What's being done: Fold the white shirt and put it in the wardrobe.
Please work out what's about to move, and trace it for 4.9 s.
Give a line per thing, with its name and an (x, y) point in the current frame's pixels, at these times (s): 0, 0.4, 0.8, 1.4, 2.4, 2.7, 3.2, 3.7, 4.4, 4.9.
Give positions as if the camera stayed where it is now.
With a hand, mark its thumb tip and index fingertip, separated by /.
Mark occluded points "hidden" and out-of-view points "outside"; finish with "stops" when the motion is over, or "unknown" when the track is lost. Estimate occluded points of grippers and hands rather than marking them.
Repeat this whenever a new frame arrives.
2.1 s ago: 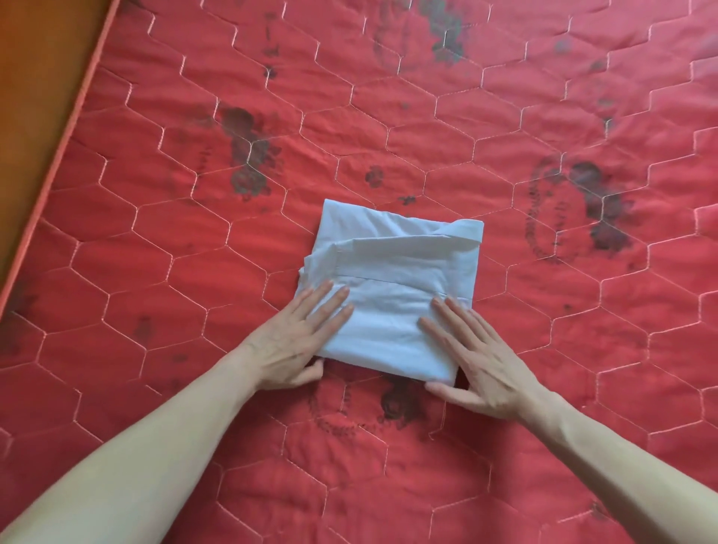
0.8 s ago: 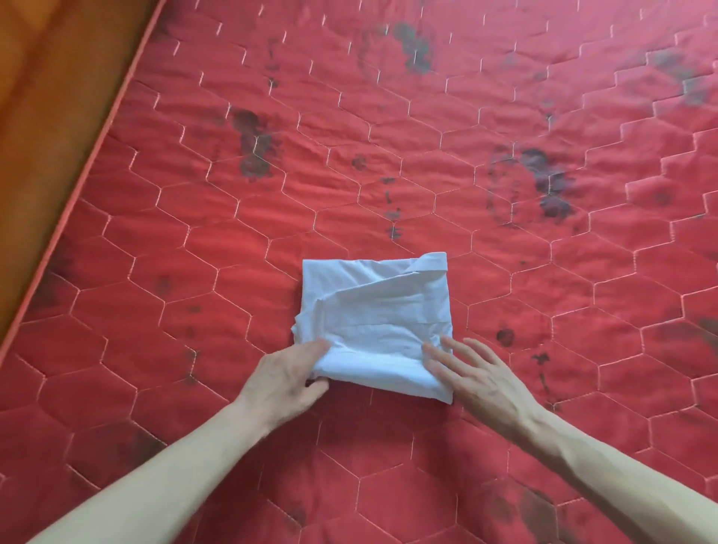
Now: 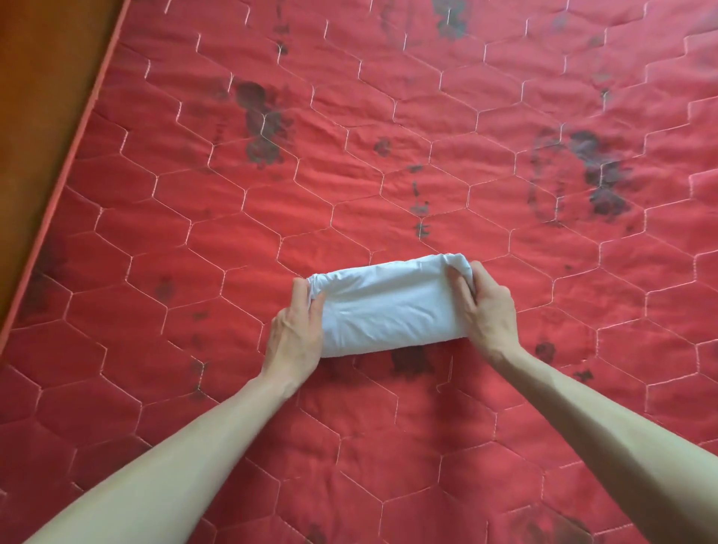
left hand: (319, 291)/(308, 305) (323, 294)/(316, 275) (364, 297)/(349, 263) (338, 288)/(320, 309) unknown
right hand: (455, 272)/(464, 292) (448, 263)/(464, 245) (425, 286)/(433, 250) (442, 272)/(440, 282) unknown

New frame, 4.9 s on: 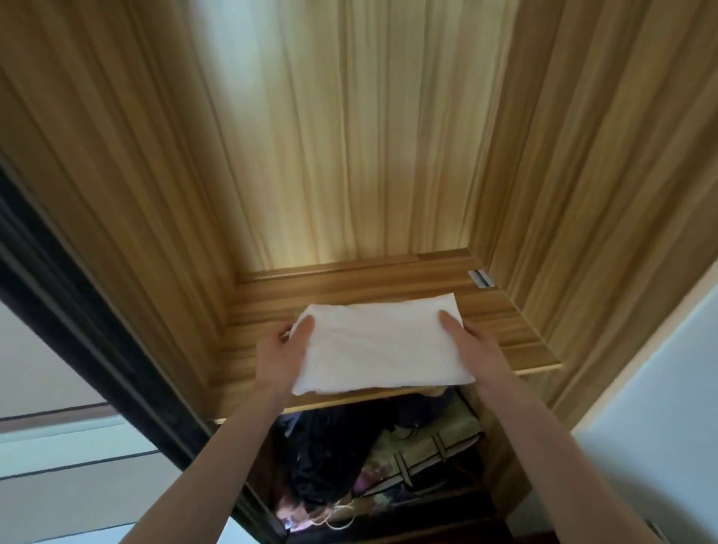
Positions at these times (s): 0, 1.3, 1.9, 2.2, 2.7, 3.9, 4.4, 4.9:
white shirt: (380, 344) (354, 334) stops
sliding wardrobe door with white latch: (67, 437) (67, 437) (67, 437) (67, 437) (67, 437) outside outside outside
left hand: (308, 319)/(307, 327) (325, 325)/(316, 307) (324, 327)/(312, 305) (294, 357)/(274, 333) (171, 404)/(152, 372) outside (7, 375)/outside (28, 360)/outside
right hand: (440, 311)/(442, 329) (373, 315)/(379, 297) (380, 319)/(391, 294) (366, 343)/(384, 319) (268, 368)/(303, 332) outside outside (121, 331)/(154, 268)

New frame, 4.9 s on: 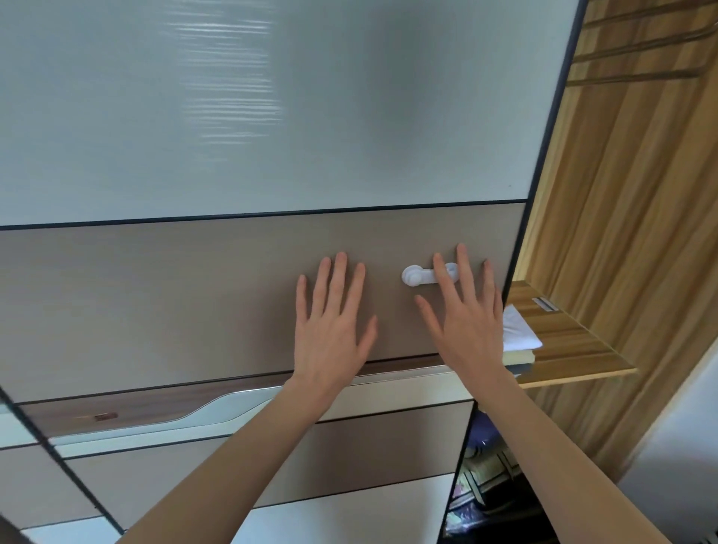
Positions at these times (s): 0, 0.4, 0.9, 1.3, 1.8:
sliding wardrobe door with white latch: (258, 297) (315, 294) (388, 289) (438, 285) (482, 281)
left hand: (368, 313)/(352, 266) (356, 304)/(336, 257) (417, 305)/(403, 260) (426, 299)/(407, 259) (476, 297)/(467, 257)
right hand: (422, 298)/(442, 259) (481, 289)/(501, 256) (480, 284)/(500, 240) (465, 292)/(479, 250) (518, 287)/(534, 246)

